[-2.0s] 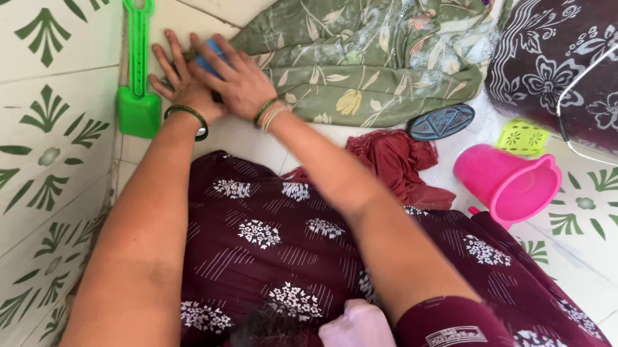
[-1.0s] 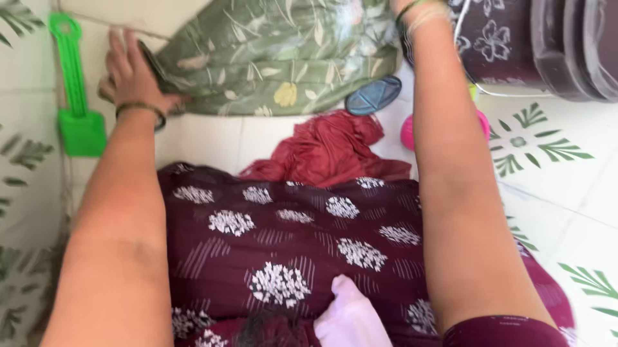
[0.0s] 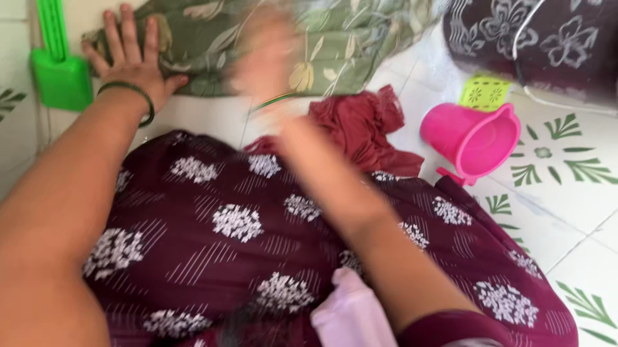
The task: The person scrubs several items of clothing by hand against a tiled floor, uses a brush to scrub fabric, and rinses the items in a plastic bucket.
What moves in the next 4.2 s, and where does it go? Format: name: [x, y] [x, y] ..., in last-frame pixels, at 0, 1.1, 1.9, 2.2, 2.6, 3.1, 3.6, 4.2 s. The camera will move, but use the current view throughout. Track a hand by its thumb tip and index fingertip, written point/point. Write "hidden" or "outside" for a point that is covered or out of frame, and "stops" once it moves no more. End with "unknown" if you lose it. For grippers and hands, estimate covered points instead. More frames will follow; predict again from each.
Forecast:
olive green floral garment: [299, 46] [271, 26] [294, 11] [275, 17] [275, 11] [287, 24] [284, 25] [295, 32]
oval blue-black scrub brush: [263, 48] outside outside outside [355, 9] [197, 15] [122, 34] [192, 75]
left hand: [181, 79]/[151, 18] [168, 85]/[141, 31] [178, 102]/[145, 19] [174, 104]/[139, 24] [176, 91]/[139, 8] [167, 95]/[133, 16] [164, 100]/[135, 34] [173, 88]/[146, 26]
right hand: [272, 62]/[279, 29] outside [192, 4]/outside outside [335, 28]/outside [231, 41]/[219, 16] [144, 39]/[132, 13] [197, 83]/[181, 57]

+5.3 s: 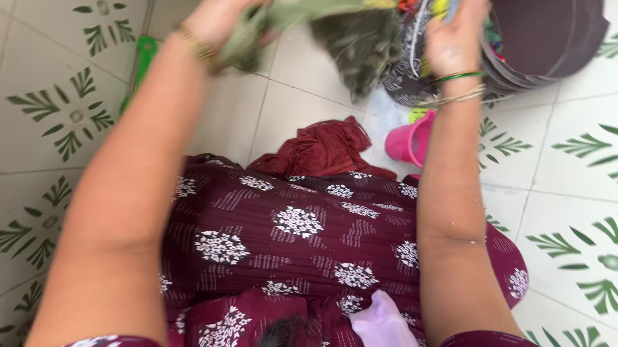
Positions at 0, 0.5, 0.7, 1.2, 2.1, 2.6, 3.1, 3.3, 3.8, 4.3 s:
olive green floral garment: [328, 34] [266, 55] [237, 48] [229, 51] [258, 52] [229, 57] [236, 51] [251, 51] [225, 55] [240, 54]
oval blue-black scrub brush: hidden [211, 61] [327, 9] [298, 14] [205, 36] [303, 33] [336, 31] [202, 36] [296, 18] [329, 18]
left hand: outside [204, 113]/[195, 77] [180, 112]/[179, 74] [178, 116]/[176, 77] [184, 117]/[179, 81] [183, 121]/[181, 75] [182, 119]/[181, 72] [183, 121]/[181, 79] [180, 122]/[178, 75] [189, 117]/[185, 71]

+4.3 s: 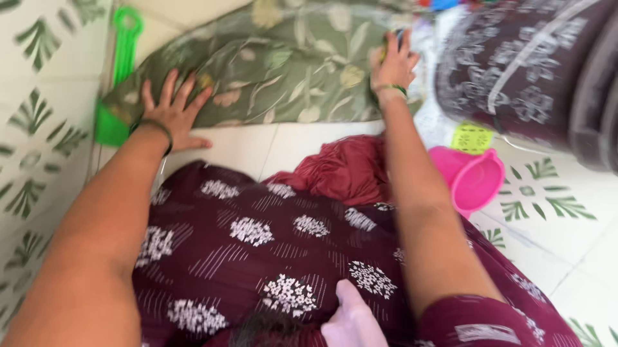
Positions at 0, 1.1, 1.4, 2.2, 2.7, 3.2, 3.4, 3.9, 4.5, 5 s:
olive green floral garment: [275, 69] [304, 53] outside [292, 51] [294, 96] [296, 93] [294, 90] [205, 213] outside hidden
oval blue-black scrub brush: [397, 48] [412, 104] stops
left hand: [212, 144]/[209, 86] [300, 48]/[284, 31] outside [297, 57]/[281, 30] [307, 118]/[299, 88] [297, 57]/[288, 60] [292, 42]/[284, 56] [156, 189]/[149, 169] outside [589, 199]/[609, 151]
right hand: [381, 66]/[387, 37] [314, 56]/[328, 44] outside [294, 69]/[315, 42] [296, 116]/[302, 93] [300, 101]/[298, 72] [294, 96]/[293, 51] [209, 214]/[175, 164] outside outside

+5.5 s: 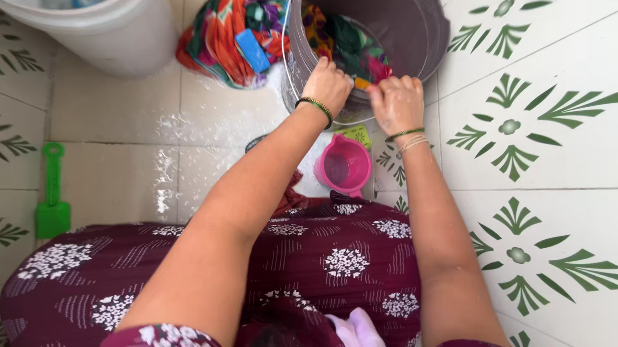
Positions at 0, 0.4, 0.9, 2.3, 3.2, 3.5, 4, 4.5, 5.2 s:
dark floral plastic bucket: [367, 53] [365, 72] [356, 77] [343, 24] [304, 39] [327, 47] [329, 48] [340, 52] [362, 37]
multicolored floral garment with dark green trim: [343, 46] [343, 46] [322, 57] [228, 51] [231, 87] [236, 77] [242, 91] [226, 96] [234, 115]
teal patterned and bright pink cloth bunch: hidden [352, 111] [352, 111] hidden [306, 46] [319, 64] [302, 72] stops
left hand: [343, 88]/[341, 83] [333, 132]/[330, 128] [312, 160]/[315, 136] [312, 116]/[315, 104] [343, 122]/[317, 84] [319, 92]/[310, 53] [282, 74]/[281, 59] [199, 74]/[189, 52] [243, 62]/[235, 41]
right hand: [367, 91]/[380, 94] [347, 149]/[358, 142] [320, 73]/[341, 13] outside outside outside outside [394, 11]/[406, 9] [415, 17]/[428, 16]

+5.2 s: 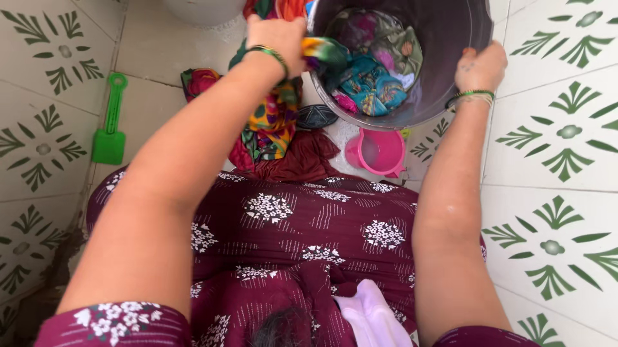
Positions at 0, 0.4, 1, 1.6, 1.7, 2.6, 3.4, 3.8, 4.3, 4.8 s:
dark floral plastic bucket: [398, 56] [393, 56] [383, 61] [382, 70] [387, 65] [438, 47] [403, 50] [393, 45] [415, 38] [389, 42]
multicolored floral garment with dark green trim: [266, 111] [252, 94] [229, 83] stops
teal patterned and bright pink cloth bunch: [369, 87] [369, 87] [369, 87] [352, 67] [352, 70] outside [201, 54] stops
pale lavender cloth: [406, 81] [406, 81] [406, 81] [406, 81] [406, 81] [406, 81] [406, 81] [319, 95] [310, 6] [181, 67]
pink and white cloth: [362, 29] [362, 29] [362, 29] [362, 29] [362, 29] [362, 29] [362, 29] [310, 31] [268, 32] [240, 33]
left hand: [299, 63]/[295, 41] [236, 38]/[231, 16] [367, 149]/[373, 126] [349, 142]/[343, 128] [347, 141]/[341, 128] [368, 138]/[370, 119] [363, 136]/[360, 120] [361, 130]/[351, 116] [354, 122]/[352, 108] [354, 123]/[350, 106]
right hand: [470, 48]/[483, 49] [465, 57]/[477, 55] [437, 48]/[480, 19] [341, 71]/[354, 27] [343, 68]/[353, 40] outside [338, 43]/[354, 38] [321, 68]/[327, 53] outside [243, 11]/outside

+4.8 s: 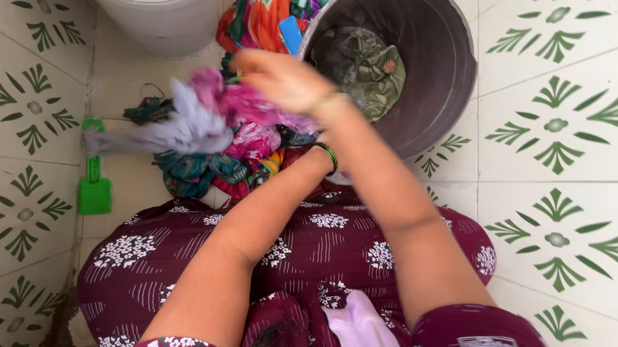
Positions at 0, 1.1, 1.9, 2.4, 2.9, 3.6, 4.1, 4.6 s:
dark floral plastic bucket: [388, 75] [386, 71] [394, 89] [386, 88] [386, 88] [386, 88] [386, 88] [411, 127]
multicolored floral garment with dark green trim: [256, 172] [256, 172] [256, 172] [256, 172] [256, 172] [207, 124] [218, 134] [239, 143]
teal patterned and bright pink cloth bunch: [198, 166] [198, 166] [198, 166] [198, 166] [198, 166] [73, 146] [95, 169] [149, 155]
pink and white cloth: [246, 101] [258, 95] [236, 111] [260, 63] [190, 137] hidden hidden hidden
olive green floral garment: [369, 72] [352, 98] [387, 91] hidden hidden [134, 123] [155, 126] [205, 136]
left hand: [366, 165]/[359, 147] [364, 165]/[356, 147] [316, 90]/[301, 77] [236, 17]/[215, 33] [193, 148]/[185, 163] [113, 125]/[76, 138] [157, 129]/[107, 133] [268, 173]/[232, 152]
right hand: [248, 80]/[240, 67] [329, 111]/[335, 108] [420, 67]/[418, 69] unknown

